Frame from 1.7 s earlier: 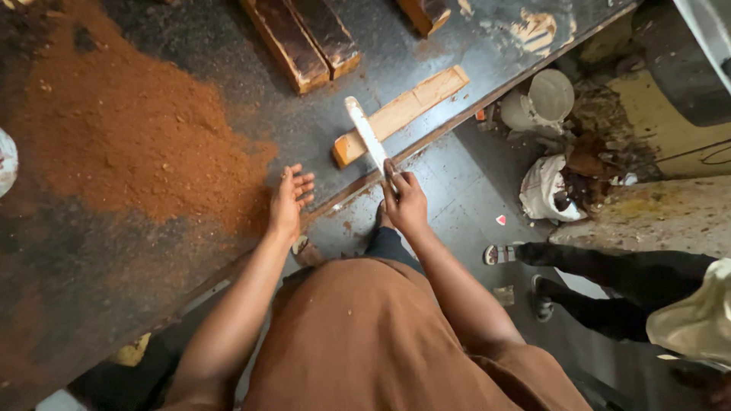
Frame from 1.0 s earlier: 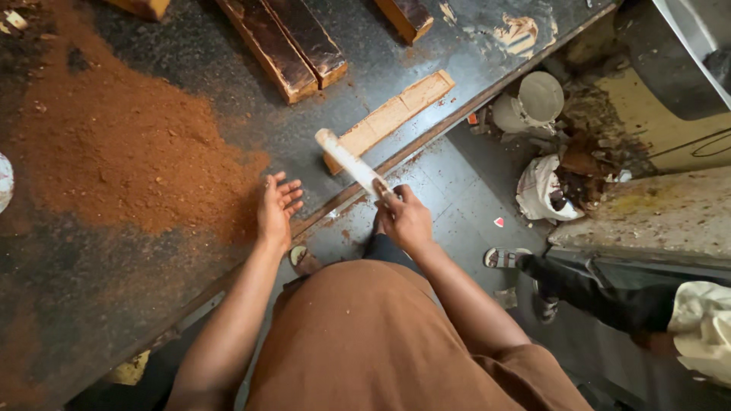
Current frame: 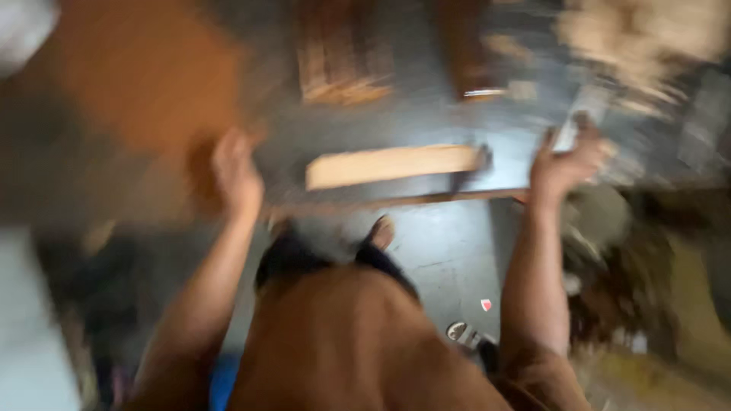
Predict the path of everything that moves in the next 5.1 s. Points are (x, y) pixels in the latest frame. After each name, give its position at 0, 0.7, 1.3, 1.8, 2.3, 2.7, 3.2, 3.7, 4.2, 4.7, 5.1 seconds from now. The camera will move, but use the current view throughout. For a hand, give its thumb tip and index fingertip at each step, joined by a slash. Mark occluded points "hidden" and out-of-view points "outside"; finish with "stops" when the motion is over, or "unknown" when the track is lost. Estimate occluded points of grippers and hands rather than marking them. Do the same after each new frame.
long chocolate-topped cake strip: (394, 166) (394, 166) (394, 166) (394, 166) (394, 166) (394, 166) (425, 142) (402, 140) (393, 129) stops
large metal palette knife: (577, 120) (590, 156) stops
left hand: (247, 151)/(239, 134) (118, 144)/(138, 129) (218, 134)/(223, 111) (248, 145)/(251, 127) (280, 162)/(286, 149) (298, 161)/(307, 156) (342, 149)/(355, 159) (340, 158)/(316, 119) (267, 201)/(234, 164) (49, 67)/(83, 46) (256, 78)/(271, 74)
right hand: (553, 132)/(578, 120) (180, 58)/(186, 35) (350, 121)/(348, 113) (313, 184)/(334, 158) (464, 172)/(496, 146) (325, 189)/(348, 155) (505, 148)/(535, 140) (473, 167)/(491, 136) (387, 176)/(420, 162) (171, 134)/(180, 110) (324, 151)/(340, 132)

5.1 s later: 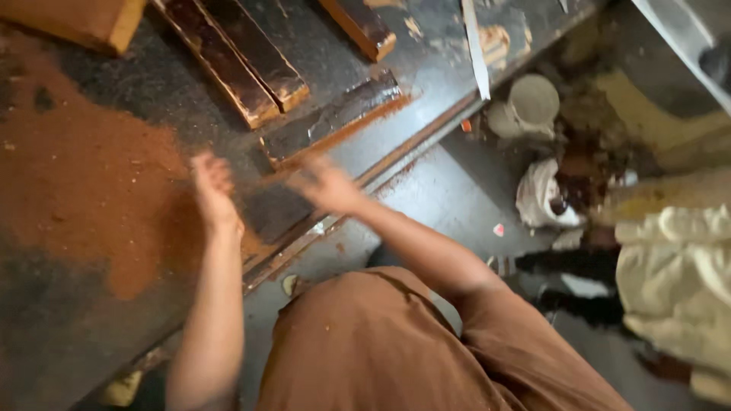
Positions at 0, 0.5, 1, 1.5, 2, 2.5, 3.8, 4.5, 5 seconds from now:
long chocolate-topped cake strip: (332, 120) (358, 117) (399, 120) (398, 119) (388, 124) (373, 135) (437, 135) (425, 130) (397, 147)
large metal palette knife: (475, 46) (475, 46) (514, 45) (536, 94) (547, 71) (530, 62) (567, 150) (560, 72) (496, 128)
left hand: (203, 159)/(212, 153) (287, 140)/(288, 153) (401, 155)/(380, 136) (414, 147)/(394, 120) (436, 139)/(413, 108) (433, 140)/(401, 118) (497, 190)/(485, 160) (446, 137)/(422, 116) (320, 171)/(310, 170)
right hand: (297, 184)/(300, 162) (409, 71)/(413, 76) (509, 97)/(525, 72) (522, 107)/(522, 94) (532, 99)/(552, 73) (537, 101)/(534, 79) (561, 186)/(567, 171) (571, 104)/(570, 93) (520, 164)/(514, 149)

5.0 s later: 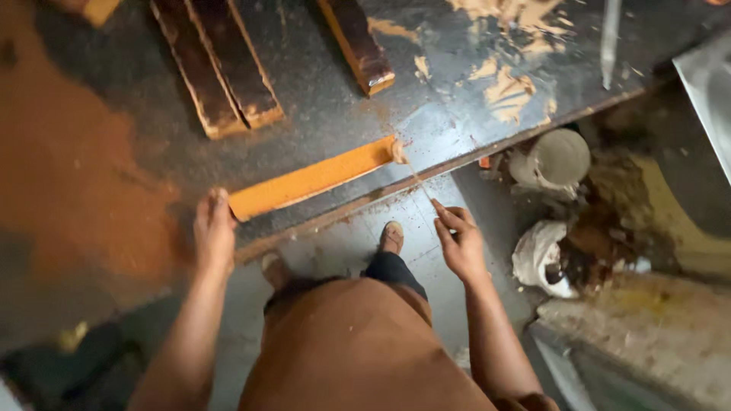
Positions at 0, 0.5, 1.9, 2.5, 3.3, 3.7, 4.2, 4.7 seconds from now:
long chocolate-topped cake strip: (314, 179) (314, 157) (307, 162) stops
large metal palette knife: (417, 179) (335, 199) (325, 198) (330, 183) (447, 66) (468, 82) stops
left hand: (221, 192)/(222, 187) (231, 179)/(241, 172) (237, 183)/(253, 175) (199, 185)/(232, 180) (131, 187)/(87, 187) (39, 230)/(29, 209) (40, 261)/(51, 234) (122, 207)/(136, 182)
right hand: (439, 221)/(437, 203) (342, 242)/(338, 228) (317, 237)/(327, 225) (320, 227)/(315, 212) (386, 37)/(411, 22) (94, 209)/(90, 167) (111, 143)/(106, 153) (353, 130)/(349, 126)

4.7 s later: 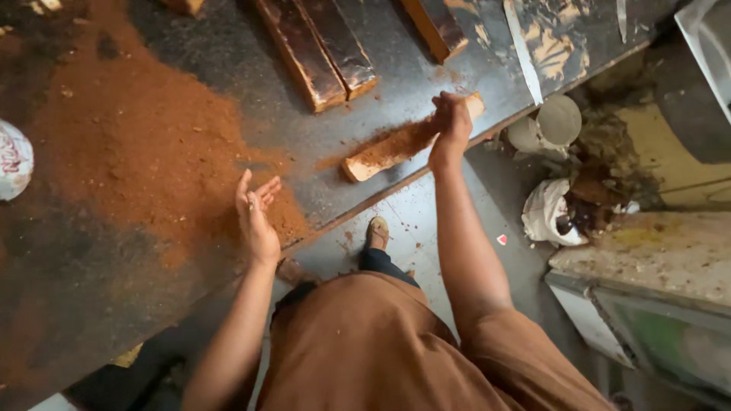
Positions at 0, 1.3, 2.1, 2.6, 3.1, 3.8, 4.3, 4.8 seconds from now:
long chocolate-topped cake strip: (409, 139) (409, 139) (403, 149) (400, 142) (406, 120) (455, 93) (342, 21) (339, 21)
left hand: (249, 195)/(248, 171) (261, 207)/(263, 186) (324, 185)/(307, 176) (330, 163)/(321, 170) (323, 150)/(327, 146) (369, 92)/(374, 94) (323, 120)/(259, 90) (337, 120)/(280, 96)
right hand: (449, 96)/(436, 95) (346, 211)/(347, 168) (451, 133)/(464, 101) (455, 97)/(456, 99) (467, 79)/(451, 86) (516, 136)/(498, 128) (387, 106)/(393, 92) (376, 109)/(375, 99)

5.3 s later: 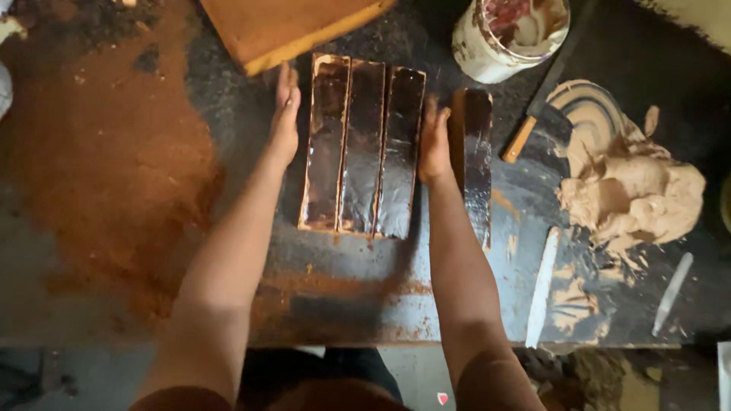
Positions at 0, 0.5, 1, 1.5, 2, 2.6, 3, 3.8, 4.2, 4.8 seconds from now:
long chocolate-topped cake strip: (474, 166) (474, 166) (474, 166) (474, 166) (474, 166) (474, 166) (474, 166) (458, 238) (439, 284) (340, 294)
left hand: (294, 93)/(287, 65) (304, 132)/(304, 102) (303, 146)/(301, 115) (262, 237)/(247, 190) (137, 247)/(147, 204) (111, 133)/(135, 111) (223, 205)/(235, 178) (362, 332)/(361, 290) (387, 338)/(377, 288) (272, 296)/(236, 242)
right hand: (445, 114)/(427, 96) (431, 204)/(421, 175) (459, 207)/(450, 177) (364, 279)/(392, 274) (286, 269)/(331, 260) (247, 243)/(288, 237) (244, 263)/(285, 226) (424, 295)/(473, 289) (443, 300)/(462, 290) (417, 305)/(446, 263)

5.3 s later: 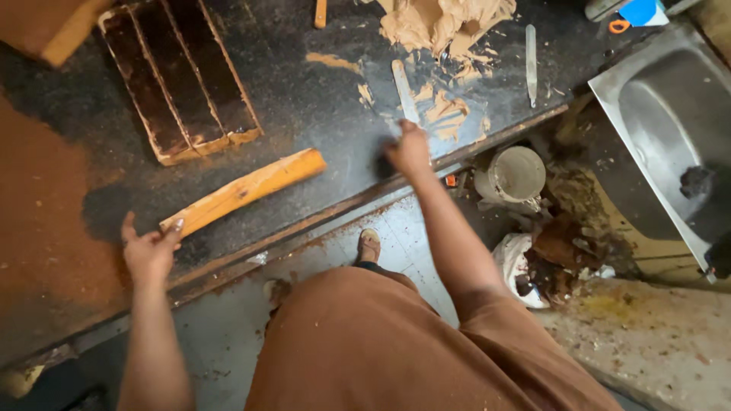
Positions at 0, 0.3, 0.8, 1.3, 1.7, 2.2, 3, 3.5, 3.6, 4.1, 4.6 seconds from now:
long chocolate-topped cake strip: (243, 192) (243, 196) (247, 179) (235, 189) (233, 198) (306, 162) (318, 159) stops
large metal palette knife: (408, 105) (411, 104) (477, 125) (488, 110) (371, 113) (435, 138) (426, 142) (407, 165) (407, 130) (371, 138) (345, 153)
left hand: (179, 228)/(130, 219) (178, 222)/(125, 218) (279, 195)/(261, 179) (259, 195)/(239, 186) (159, 224)/(160, 227) (247, 200)/(243, 196) (255, 200)/(251, 194) (256, 197)/(251, 192) (254, 199)/(250, 195) stops
right hand: (386, 141)/(400, 123) (420, 142)/(427, 119) (465, 158)/(480, 139) (489, 135)/(499, 118) (391, 139)/(390, 117) (444, 173)/(444, 154) (435, 179)/(432, 166) (405, 209)/(413, 189) (418, 176)/(422, 155) (400, 170)/(393, 153) (349, 201)/(354, 185)

